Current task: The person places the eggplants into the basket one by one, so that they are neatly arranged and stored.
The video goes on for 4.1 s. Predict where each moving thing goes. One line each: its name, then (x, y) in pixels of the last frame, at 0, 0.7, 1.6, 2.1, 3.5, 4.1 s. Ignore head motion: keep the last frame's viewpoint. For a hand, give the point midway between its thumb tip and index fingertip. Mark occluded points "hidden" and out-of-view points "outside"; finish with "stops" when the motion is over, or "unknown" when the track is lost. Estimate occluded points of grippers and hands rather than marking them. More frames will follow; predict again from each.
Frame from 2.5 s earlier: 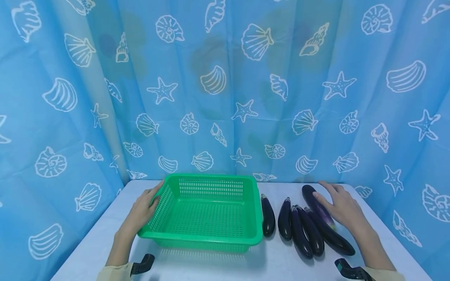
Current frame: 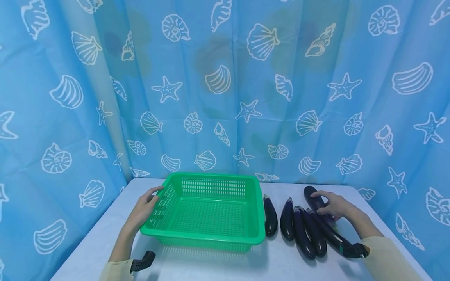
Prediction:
purple eggplant with pale green stem: (319, 205) (321, 203) (322, 197) (319, 195) (296, 188) (286, 189)
right hand: (315, 201) (317, 199) (318, 189) (316, 186) (293, 180) (284, 180)

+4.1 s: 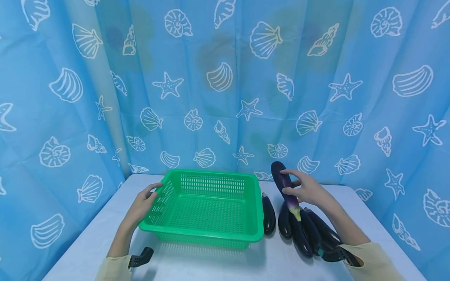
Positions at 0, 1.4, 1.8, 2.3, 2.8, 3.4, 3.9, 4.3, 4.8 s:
purple eggplant with pale green stem: (285, 188) (257, 192) (251, 196) (242, 199) (235, 200) (229, 203) (224, 204) (219, 206) (209, 205)
right hand: (283, 179) (258, 181) (251, 184) (243, 186) (237, 188) (230, 191) (225, 193) (220, 194) (211, 195)

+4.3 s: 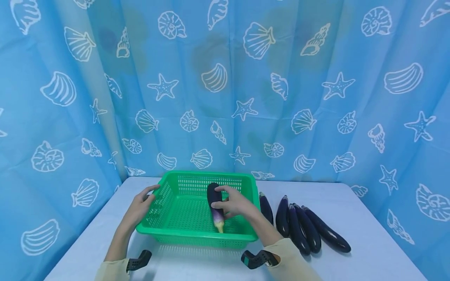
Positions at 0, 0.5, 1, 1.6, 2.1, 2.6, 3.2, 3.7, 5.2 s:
purple eggplant with pale green stem: (216, 206) (206, 206) (202, 206) (197, 210) (194, 212) (192, 212) (186, 213) (177, 212) (177, 212)
right hand: (218, 194) (209, 195) (205, 195) (200, 199) (198, 202) (197, 202) (195, 205) (188, 207) (199, 208)

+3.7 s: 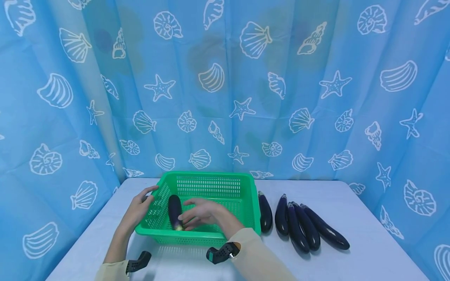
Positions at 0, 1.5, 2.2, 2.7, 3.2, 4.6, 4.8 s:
right hand: (187, 207) (198, 208) (213, 205) (226, 200) (236, 198) (268, 198) (270, 198)

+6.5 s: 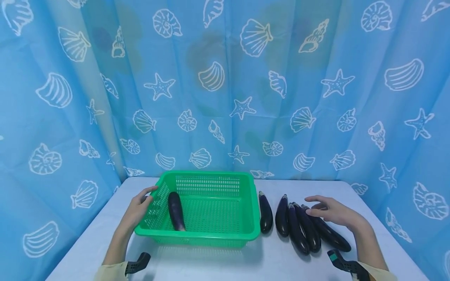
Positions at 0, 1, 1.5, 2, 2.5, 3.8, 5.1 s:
long dark glossy eggplant: (327, 231) (327, 231) (327, 231) (327, 231) (327, 230) (328, 229) (333, 222)
right hand: (305, 202) (313, 210) (315, 214) (316, 215) (315, 215) (317, 213) (324, 206)

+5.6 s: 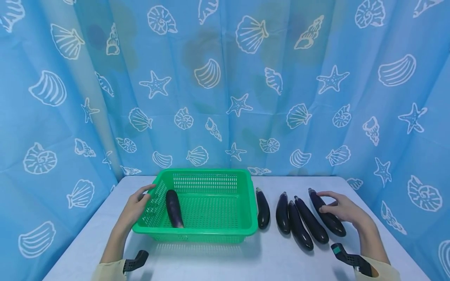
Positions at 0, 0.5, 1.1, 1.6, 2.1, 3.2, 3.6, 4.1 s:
long dark glossy eggplant: (327, 214) (323, 212) (318, 210) (315, 208) (309, 205) (290, 202) (286, 202) (281, 202)
right hand: (318, 198) (315, 196) (311, 194) (307, 194) (303, 191) (285, 188) (282, 187) (277, 186)

